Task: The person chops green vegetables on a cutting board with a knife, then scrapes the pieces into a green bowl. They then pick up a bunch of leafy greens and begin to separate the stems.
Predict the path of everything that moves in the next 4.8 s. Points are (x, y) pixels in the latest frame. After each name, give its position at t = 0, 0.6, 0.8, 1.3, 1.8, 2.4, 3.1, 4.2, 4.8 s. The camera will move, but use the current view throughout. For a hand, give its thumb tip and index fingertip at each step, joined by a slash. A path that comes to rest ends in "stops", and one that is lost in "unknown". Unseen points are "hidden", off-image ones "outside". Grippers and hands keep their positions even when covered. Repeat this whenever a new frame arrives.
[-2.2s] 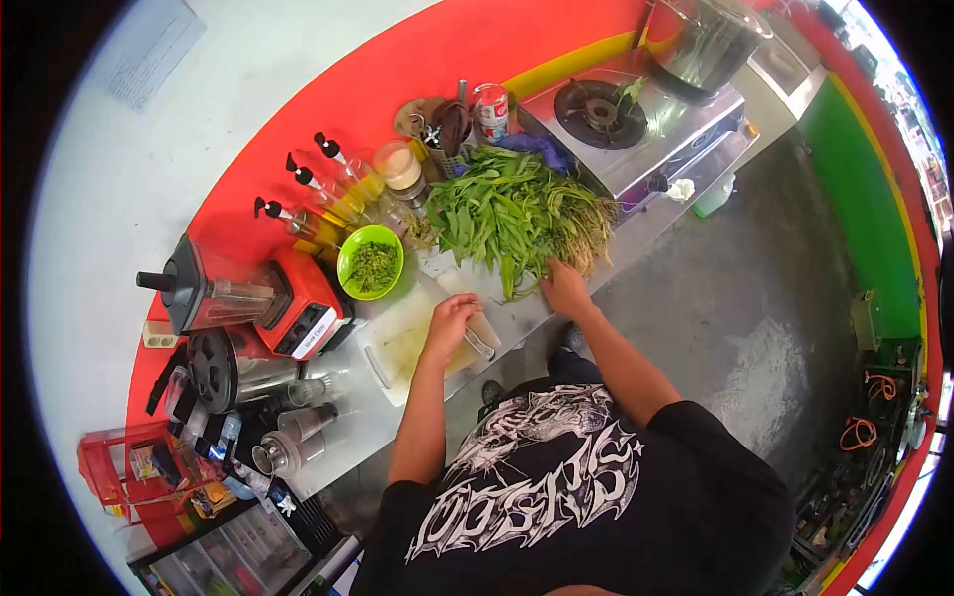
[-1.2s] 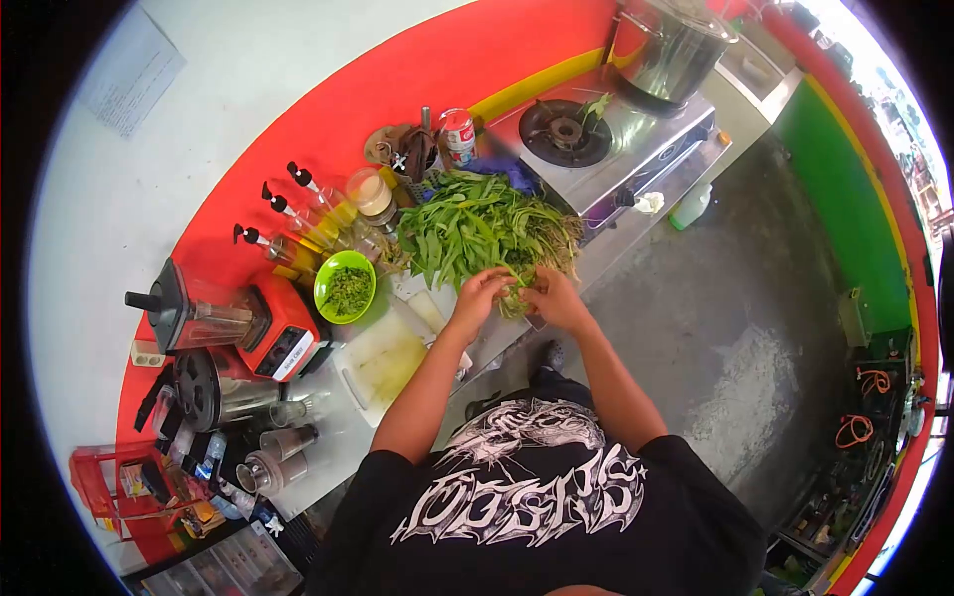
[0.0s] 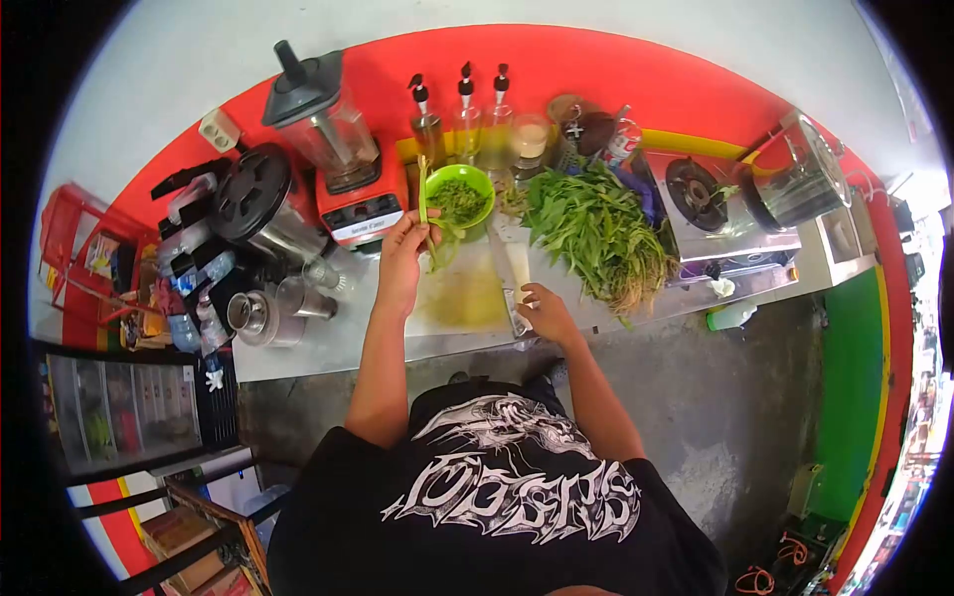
large kitchen knife: (505, 283) (493, 285) (470, 266) (401, 295) (386, 296) (389, 296) (392, 278) (413, 262) (485, 245)
single leafy green stalk: (428, 231) (363, 277) (370, 274) (419, 296) (415, 301) (425, 296) (416, 288) (414, 269) (440, 269)
left hand: (424, 222)/(439, 211) (356, 284)/(369, 265) (362, 276)/(376, 272) (410, 295)/(423, 292) (402, 299)/(416, 296) (424, 294)/(431, 281) (417, 284)/(419, 274) (429, 275)/(432, 267) (452, 266)/(450, 256)
right hand: (516, 302)/(523, 284) (506, 305)/(516, 303) (488, 297)/(492, 303) (440, 316)/(445, 282) (428, 317)/(431, 275) (433, 322)/(437, 281) (430, 304)/(435, 269) (444, 289)/(442, 261) (493, 257)/(498, 244)

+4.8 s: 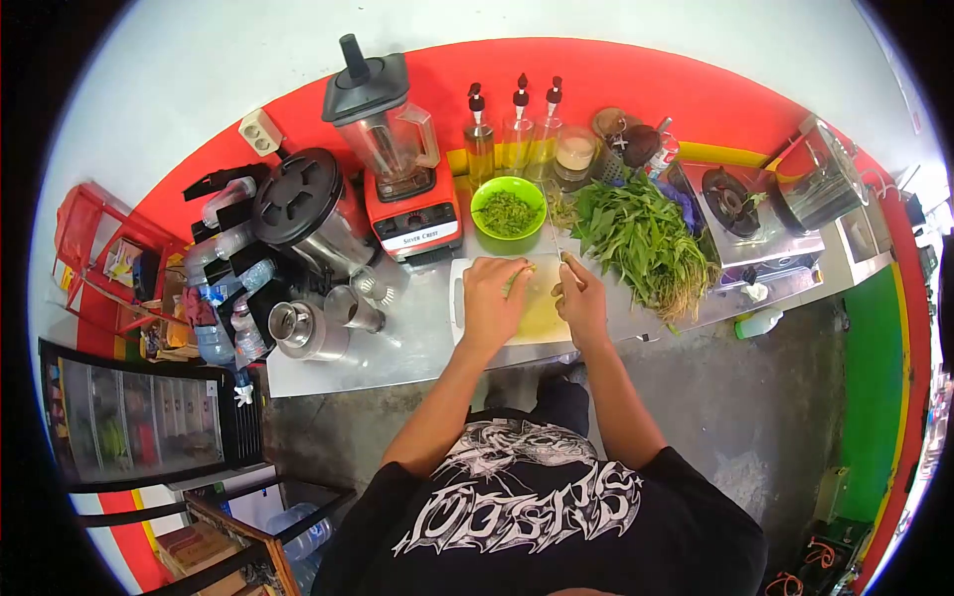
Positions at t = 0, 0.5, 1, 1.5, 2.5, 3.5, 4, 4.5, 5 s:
large kitchen knife: (560, 250) (573, 219) (578, 213) (575, 243) (581, 244) (521, 286) (501, 270) (456, 289) (500, 270)
single leafy green stalk: (516, 274) (528, 249) (522, 241) (531, 281) (548, 275) (516, 268) (496, 290) (450, 306) (471, 301)
left hand: (529, 271)/(526, 261) (507, 247)/(506, 240) (492, 245)/(494, 238) (497, 265)/(500, 257) (541, 285)/(544, 282) (516, 294)/(521, 286) (492, 295)/(495, 286) (446, 315)/(449, 303) (462, 310)/(464, 302)
right hand: (561, 264)/(561, 252) (565, 226)/(570, 218) (576, 224)/(567, 225) (557, 252)/(551, 259) (571, 277)/(566, 274) (550, 310)/(553, 263) (527, 296)/(531, 263) (479, 313)/(477, 280) (513, 303)/(521, 277)

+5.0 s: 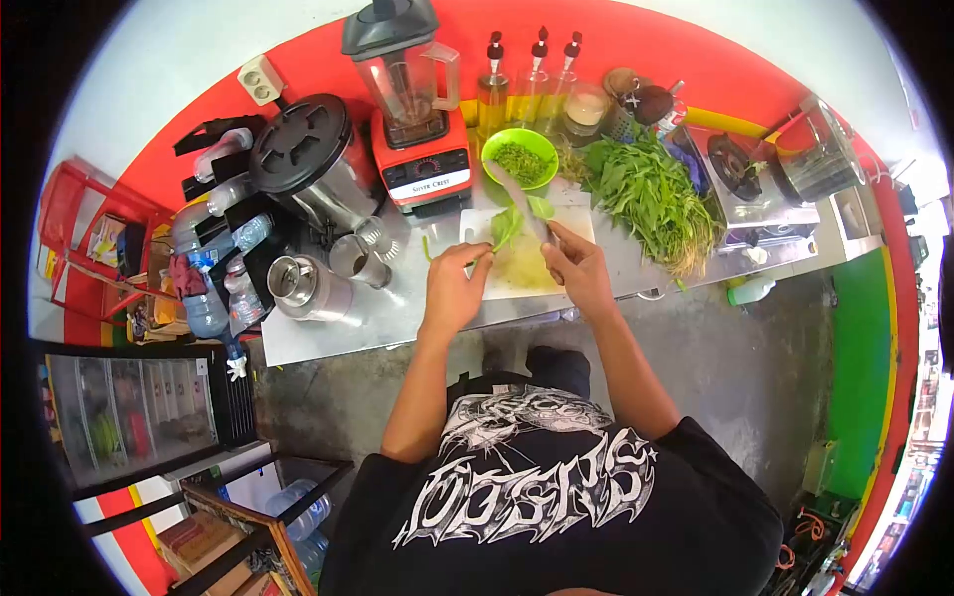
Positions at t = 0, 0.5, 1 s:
large kitchen knife: (526, 213) (501, 259) (537, 254)
single leafy green stalk: (496, 244) (435, 236) (464, 226)
left hand: (487, 253)/(488, 245) (432, 253)/(430, 247) (455, 247)/(453, 241)
right hand: (541, 245)/(546, 221) (501, 257)/(497, 257) (535, 250)/(526, 250)

